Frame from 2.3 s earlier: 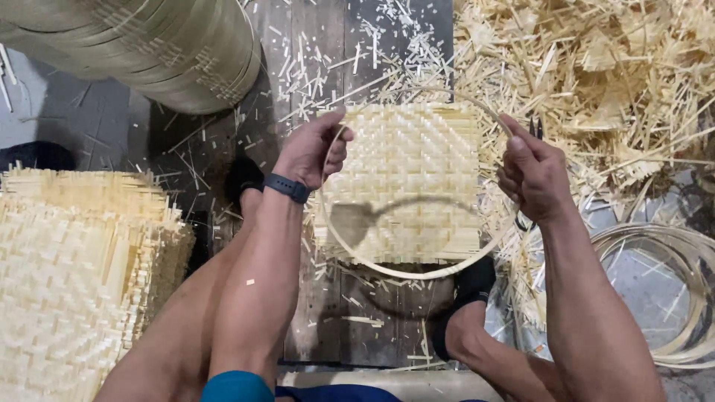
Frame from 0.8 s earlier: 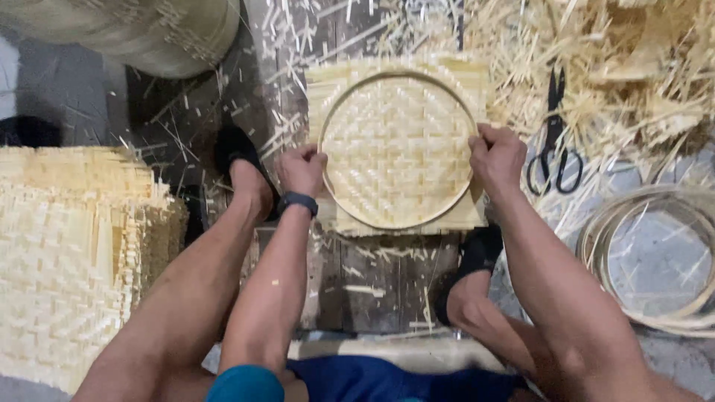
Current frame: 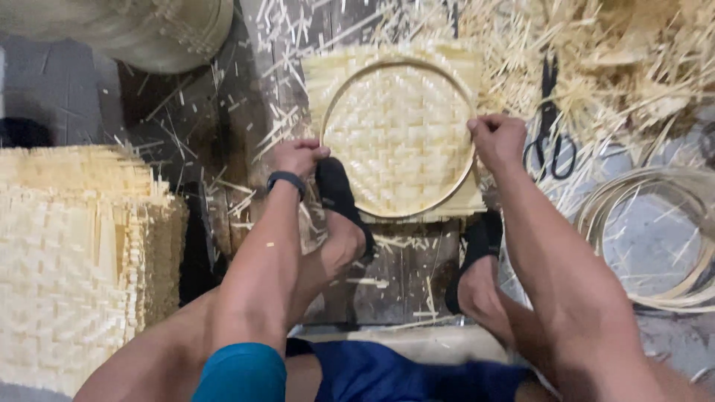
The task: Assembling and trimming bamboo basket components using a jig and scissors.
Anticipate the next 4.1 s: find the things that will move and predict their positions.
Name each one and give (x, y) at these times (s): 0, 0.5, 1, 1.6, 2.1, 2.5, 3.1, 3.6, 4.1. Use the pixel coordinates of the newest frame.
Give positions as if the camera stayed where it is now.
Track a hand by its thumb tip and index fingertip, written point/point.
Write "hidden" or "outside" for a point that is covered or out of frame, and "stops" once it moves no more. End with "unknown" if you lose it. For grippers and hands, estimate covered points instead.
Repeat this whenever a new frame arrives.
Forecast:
thin bamboo hoop: (398, 138) (400, 139) (400, 131) (388, 126) (389, 135) (389, 135) (393, 145) (390, 164) (383, 152)
woven bamboo mat: (395, 134) (395, 134) (395, 134) (387, 134) (389, 134) (389, 134) (392, 138) (388, 164) (383, 150)
round wooden jig: hidden hidden hidden hidden hidden hidden (392, 142) (390, 163) (383, 152)
black scissors: (549, 123) (549, 123) (549, 123) (549, 123) (549, 123) (549, 123) (549, 123) (549, 123) (506, 147)
left hand: (326, 152)/(317, 144) (328, 141)/(320, 140) (384, 60)/(383, 58) (373, 60)/(363, 87) (300, 86)/(296, 93) (281, 123)/(281, 131) (255, 88)/(288, 98) (417, 132)/(357, 118) (425, 169)/(407, 115)
right hand: (473, 122)/(479, 120) (469, 123)/(473, 120) (368, 193)/(366, 162) (423, 40)/(434, 41) (494, 69)/(485, 80) (508, 126)/(507, 138) (504, 114)/(465, 118) (515, 174)/(543, 164) (489, 178)/(511, 183)

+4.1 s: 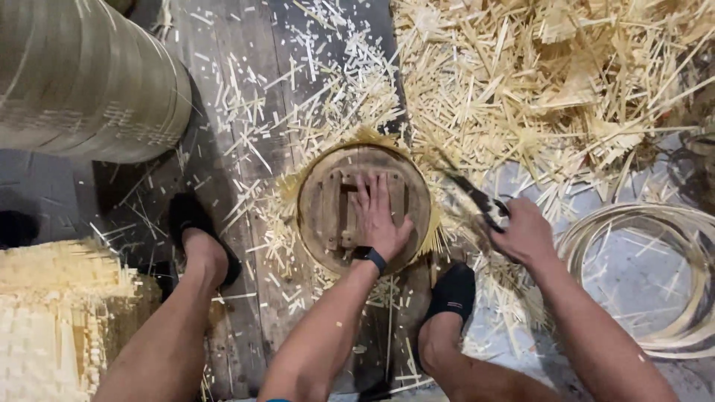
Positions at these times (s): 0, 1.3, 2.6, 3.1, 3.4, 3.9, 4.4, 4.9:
black scissors: (478, 199) (441, 185) (436, 169) (431, 163) (429, 164) (425, 165) (419, 171) (415, 167)
left hand: (409, 219)/(380, 172) (406, 240)/(401, 182) (383, 250)/(403, 200) (414, 228)/(371, 192) (404, 249)/(378, 199) (383, 268)/(383, 216) (401, 226)/(358, 181) (392, 247)/(380, 187)
right hand: (480, 218)/(507, 219) (453, 218)/(478, 203) (457, 187)/(473, 180) (456, 181)/(468, 172) (448, 188)/(458, 165) (448, 184)/(464, 163) (447, 193)/(470, 186) (432, 189)/(462, 174)

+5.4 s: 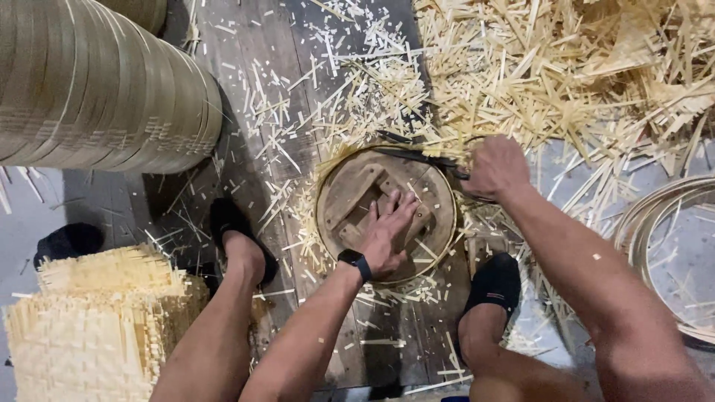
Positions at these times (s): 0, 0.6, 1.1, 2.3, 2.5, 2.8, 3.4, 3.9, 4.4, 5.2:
thin bamboo hoop: (387, 213) (380, 214) (384, 214) (378, 221) (384, 221) (384, 220) (385, 234) (381, 230) (397, 209) (378, 177)
woven bamboo mat: (387, 213) (380, 213) (384, 214) (378, 221) (384, 221) (384, 220) (385, 234) (381, 230) (397, 209) (374, 178)
round wooden jig: (387, 213) (380, 214) (384, 214) (378, 221) (384, 221) (384, 220) (387, 235) (381, 230) (397, 208) (382, 186)
black scissors: (440, 163) (457, 162) (464, 162) (447, 174) (446, 168) (509, 142) (545, 145) stops
left hand: (403, 255)/(417, 204) (424, 238)/(388, 194) (399, 263)/(399, 208) (420, 250)/(396, 190) (421, 255)/(406, 193) (412, 264)/(414, 202) (423, 165)/(412, 159) (350, 165)/(333, 174) (329, 210)/(326, 210) (350, 218)/(331, 210)
right hand: (467, 183)/(493, 171) (487, 172)/(505, 175) (491, 174)/(508, 173) (481, 190)/(506, 180) (475, 181)/(490, 160) (528, 166)/(545, 164) (448, 219)/(455, 225) (443, 248)/(446, 253) (462, 220)/(466, 220) (411, 173)/(419, 156)

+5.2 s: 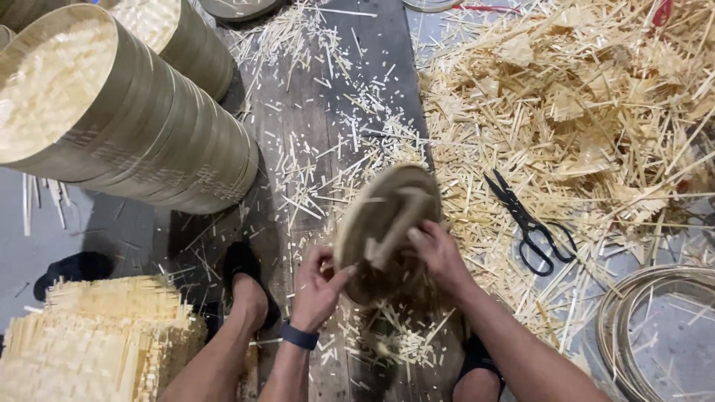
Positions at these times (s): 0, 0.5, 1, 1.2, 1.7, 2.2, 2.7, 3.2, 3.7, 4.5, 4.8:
thin bamboo hoop: (383, 231) (341, 204) (353, 239) (361, 237) (327, 159) outside outside outside outside hidden hidden
woven bamboo mat: (380, 231) (341, 207) (353, 241) (364, 240) (327, 159) outside outside outside outside hidden hidden
round wooden jig: (390, 233) (452, 300) (384, 284) stops
woven bamboo mat: hidden hidden hidden hidden outside outside outside outside (65, 302) (394, 254) (396, 252)
left hand: (353, 268)/(337, 260) (274, 211)/(286, 210) (285, 202)/(281, 208) (353, 233)/(352, 224) (294, 243)/(310, 228) (13, 134)/(35, 109) (45, 168)/outside (112, 390)/(93, 398) (148, 351)/(129, 329) (329, 264)/(323, 260) (334, 262)/(325, 259)
right hand: (410, 231)/(415, 220) (499, 285)/(467, 273) (449, 286)/(432, 284) (448, 312)/(443, 307) (454, 312)/(455, 306) (455, 314)/(457, 306) (457, 312)/(458, 304) (451, 309)/(456, 305) (456, 300)/(460, 301) (453, 260)/(462, 259) (397, 287)/(403, 260)

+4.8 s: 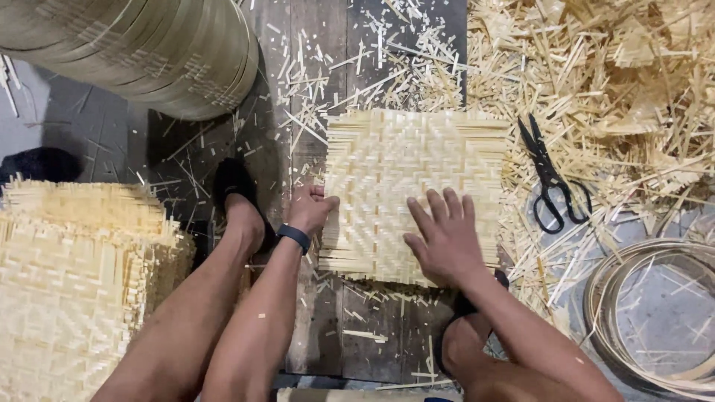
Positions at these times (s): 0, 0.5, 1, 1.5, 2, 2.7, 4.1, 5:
woven bamboo mat: (413, 197) (448, 197) (403, 194) (406, 195) (420, 194) stops
thin bamboo hoop: hidden hidden hidden outside outside (460, 226) (441, 140) (433, 195)
left hand: (337, 200)/(327, 195) (389, 232)/(384, 225) (341, 202)/(327, 200) (348, 198)/(335, 196) (359, 185)/(318, 147) (368, 155)/(366, 181) (317, 156)/(335, 155) (330, 129)/(348, 153)
right hand: (410, 234)/(421, 207) (407, 238)/(412, 202) (575, 239)/(610, 230) (645, 352)/(650, 351) outside (540, 110)/(556, 156) (586, 138)/(550, 130) (555, 159)/(547, 135)

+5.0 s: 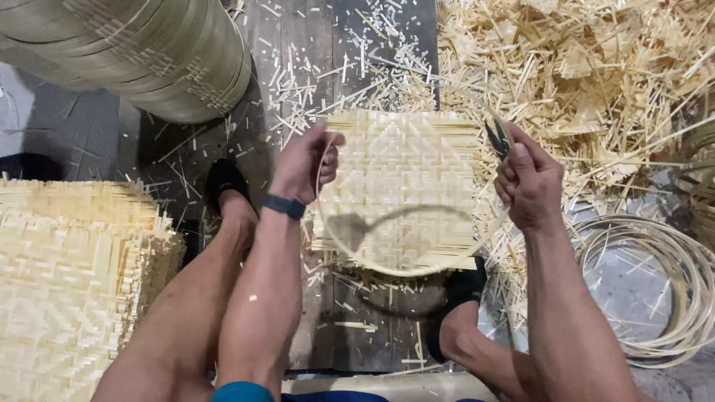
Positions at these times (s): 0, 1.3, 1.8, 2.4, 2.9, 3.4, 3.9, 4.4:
woven bamboo mat: (399, 190) (399, 190) (399, 190) (399, 190) (399, 190) (393, 183) (395, 186) (386, 156)
thin bamboo hoop: (416, 181) (387, 187) (391, 186) (394, 193) (402, 185) (393, 185) (394, 188) (385, 158)
left hand: (320, 122)/(337, 143) (317, 190)/(313, 180) (322, 186)/(316, 183) (324, 191)/(321, 188) (398, 121)/(397, 105) (389, 120)/(385, 130) (382, 115)/(376, 126) (303, 131)/(303, 136)
right hand: (515, 146)/(507, 128) (455, 182)/(460, 174) (458, 179)/(462, 176) (463, 189)/(465, 183) (362, 250)/(370, 206) (403, 124)/(398, 118) (441, 134)/(438, 157) (530, 93)/(540, 117)

